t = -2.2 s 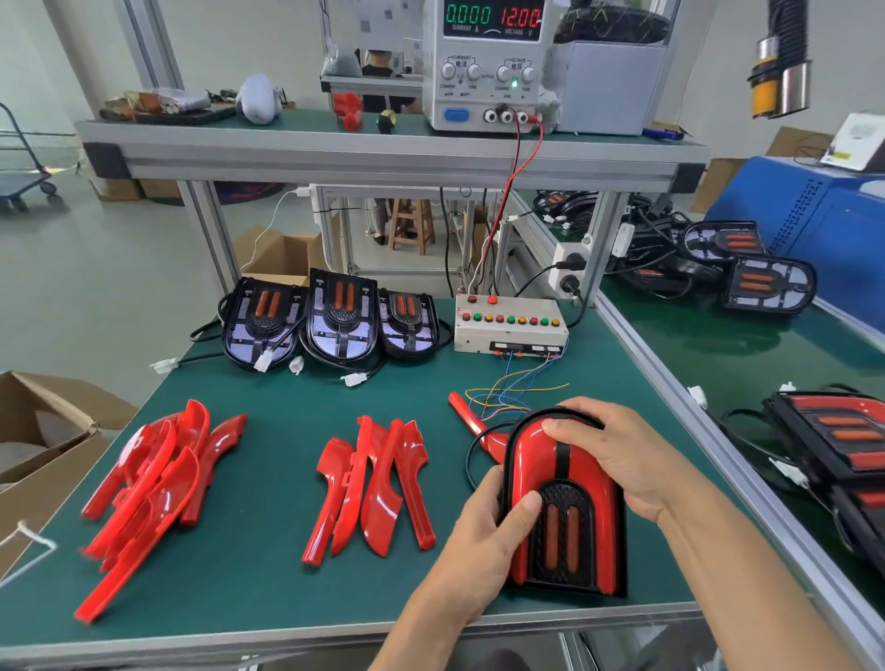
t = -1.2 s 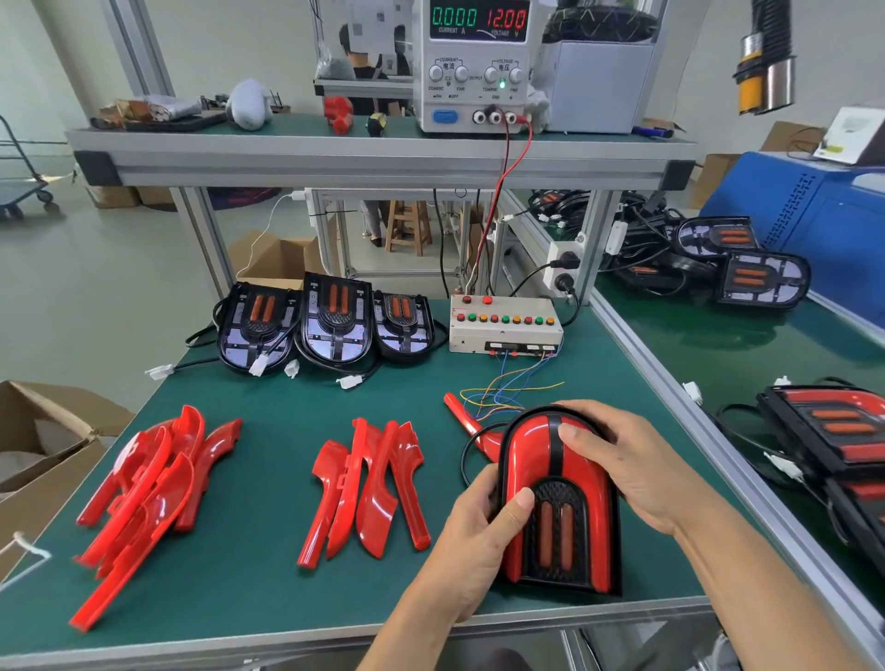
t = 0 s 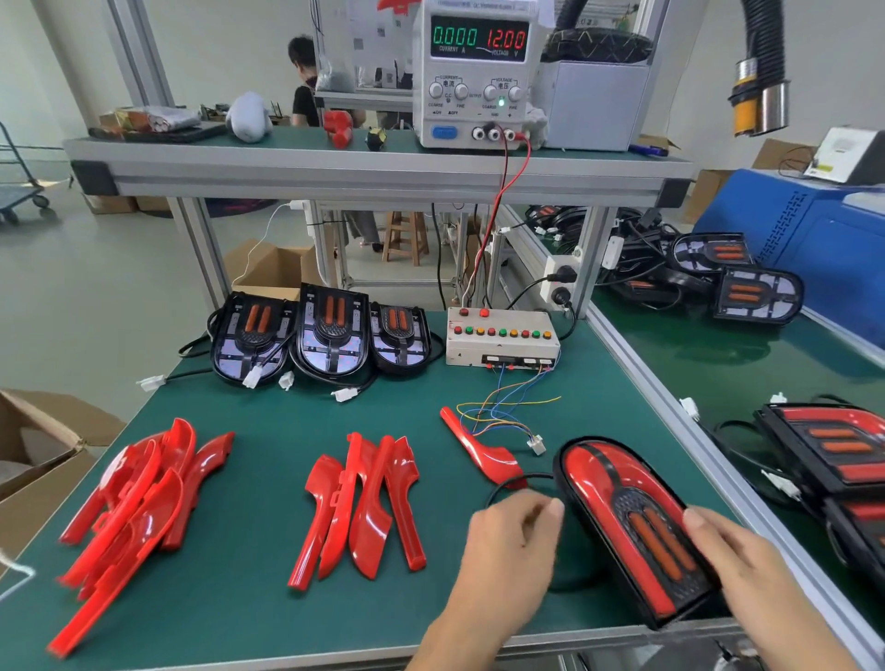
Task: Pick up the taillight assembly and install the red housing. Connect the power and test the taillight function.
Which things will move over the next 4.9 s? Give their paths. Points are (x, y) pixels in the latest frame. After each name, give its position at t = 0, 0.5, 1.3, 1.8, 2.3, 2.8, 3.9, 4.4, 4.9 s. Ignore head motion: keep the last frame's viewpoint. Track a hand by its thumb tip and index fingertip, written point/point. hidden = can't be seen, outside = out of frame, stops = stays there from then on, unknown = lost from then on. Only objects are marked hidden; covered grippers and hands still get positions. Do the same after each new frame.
black taillight with red housing: (636, 530) (613, 546) (604, 540) (604, 540) (604, 540) (604, 540) (607, 540) (598, 514) (578, 454)
white test connector with colored wires: (536, 444) (536, 444) (555, 408) (553, 414) (556, 414) (557, 422) (550, 431) hidden hidden
left hand: (558, 504)/(558, 529) (521, 427)/(529, 410) (544, 389)/(541, 407) (545, 396)/(542, 413) (545, 402)/(550, 420) (547, 423)/(550, 414) (533, 424)/(541, 415) (520, 388)/(515, 408) (473, 355)/(472, 327)
right hand: (686, 520)/(669, 515) (651, 489)/(626, 511) (564, 432)/(577, 435) (568, 434)/(577, 430) (566, 429)/(578, 428) (564, 430)/(571, 428) (626, 453)/(635, 495) (632, 463)/(602, 502) (633, 452)/(595, 458)

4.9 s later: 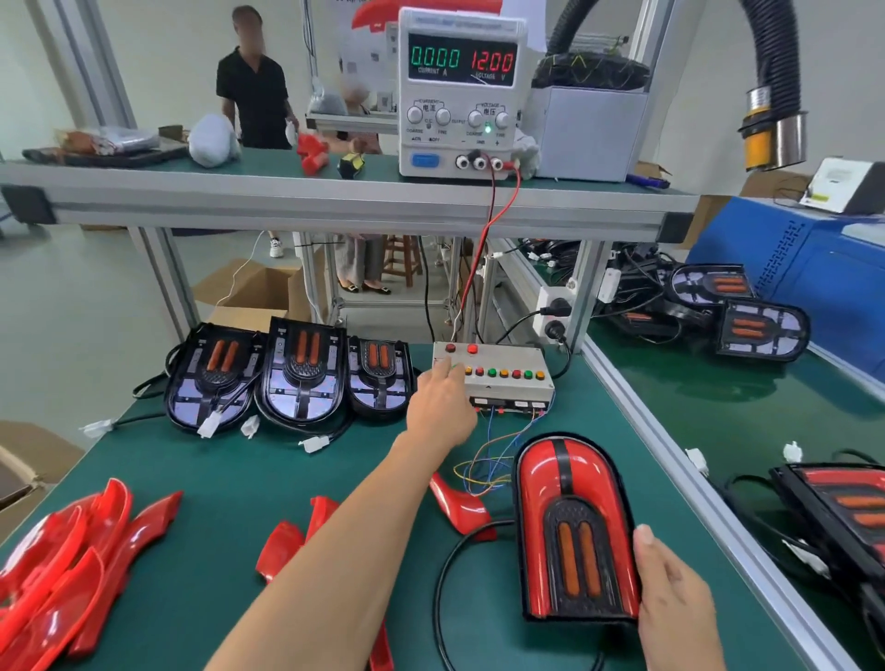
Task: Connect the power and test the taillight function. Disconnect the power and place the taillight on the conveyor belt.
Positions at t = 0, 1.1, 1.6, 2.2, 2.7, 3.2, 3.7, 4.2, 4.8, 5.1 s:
black taillight with red housing: (575, 530) (570, 526) (566, 528) (568, 528) (567, 528) (567, 528) (567, 527) (575, 527) (591, 558) (567, 586)
left hand: (458, 400)/(458, 368) (452, 406)/(456, 372) (462, 410)/(466, 365) (462, 399)/(465, 367) (497, 394)/(509, 370) (509, 407)/(527, 369) (509, 409)/(526, 368) (520, 399)/(522, 407) (514, 448)/(516, 455) (501, 425)/(503, 432)
right hand: (640, 530)/(595, 530) (636, 528)/(607, 570) (632, 525)/(604, 571) (637, 526)/(638, 586) (636, 527)/(602, 566) (635, 528)/(606, 574) (634, 530)/(604, 571) (642, 523)/(604, 560) (650, 537)/(606, 548) (615, 540)/(592, 586)

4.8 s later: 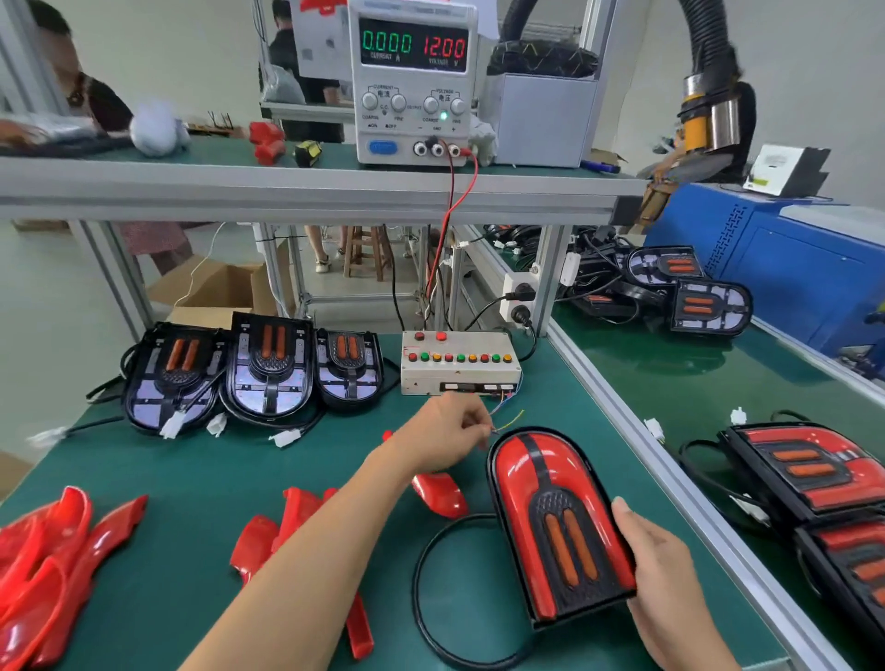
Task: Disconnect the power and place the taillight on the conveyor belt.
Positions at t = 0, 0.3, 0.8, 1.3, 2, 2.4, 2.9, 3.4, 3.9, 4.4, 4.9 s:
black taillight with red housing: (559, 526) (537, 553) stops
left hand: (483, 429)/(486, 434) (470, 407)/(472, 413) (488, 410)/(491, 415) (508, 426)/(482, 443) (505, 432)/(488, 442) (506, 437)/(487, 448) (496, 424)/(480, 443) (501, 423)/(484, 442) (514, 447)/(490, 455) (494, 441)/(498, 431) (494, 443)/(499, 434)
right hand: (611, 501)/(571, 515) (579, 505)/(559, 551) (524, 459)/(529, 437) (494, 446)/(509, 458) (500, 444)/(516, 453) (498, 449)/(515, 458) (493, 453)/(498, 429) (500, 458)/(504, 455) (493, 459)/(486, 453) (507, 461)/(516, 456) (506, 458)/(518, 456)

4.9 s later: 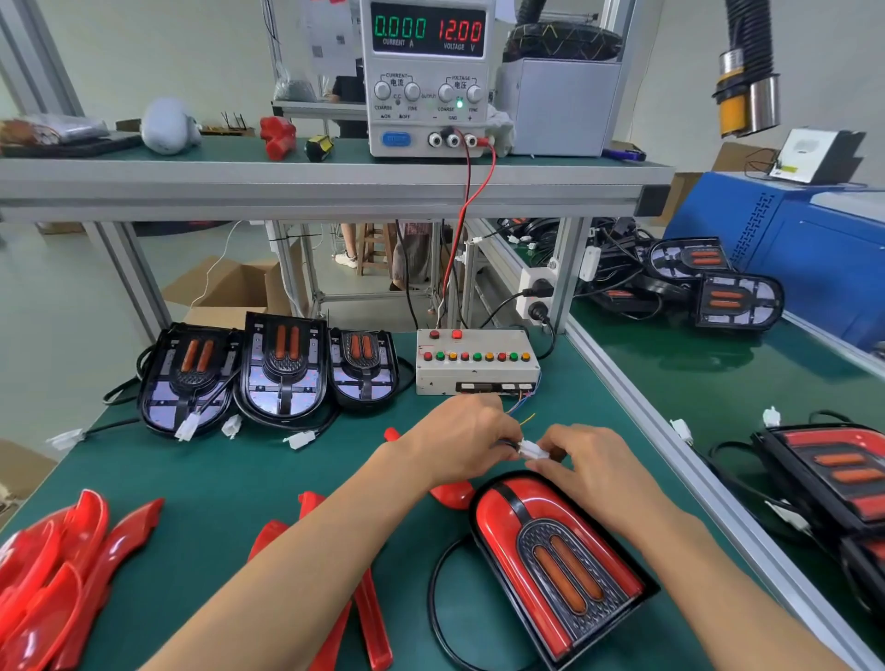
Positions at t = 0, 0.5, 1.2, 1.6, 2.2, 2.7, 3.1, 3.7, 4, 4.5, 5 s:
left hand: (515, 446)/(519, 437) (513, 453)/(511, 446) (521, 448)/(517, 435) (511, 388)/(484, 418) (504, 394)/(512, 387) (498, 400)/(512, 393) (505, 399)/(514, 396) (518, 444)/(509, 435) (512, 445)/(515, 434) (523, 438)/(519, 428) (530, 440)/(525, 430)
right hand: (527, 461)/(540, 459) (525, 465)/(536, 464) (530, 462)/(531, 459) (596, 522)/(591, 580) (604, 536)/(610, 588) (606, 537)/(632, 591) (606, 535)/(623, 593) (605, 536)/(601, 589) (604, 521)/(612, 582) (518, 454)/(533, 459) (522, 455)/(535, 460)

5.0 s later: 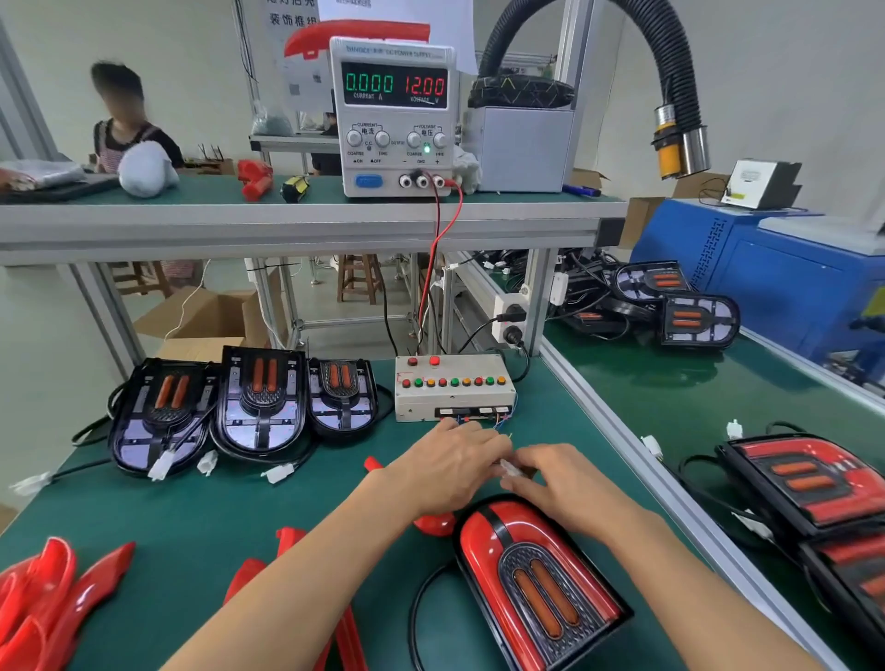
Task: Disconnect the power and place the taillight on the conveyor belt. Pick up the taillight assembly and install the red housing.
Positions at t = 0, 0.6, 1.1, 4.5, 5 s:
white test connector with colored wires: (507, 468) (482, 517) stops
left hand: (506, 463)/(501, 453) (464, 455)/(455, 441) outside unknown
right hand: (499, 478)/(512, 483) (559, 505)/(558, 532) (552, 521)/(560, 553) unknown

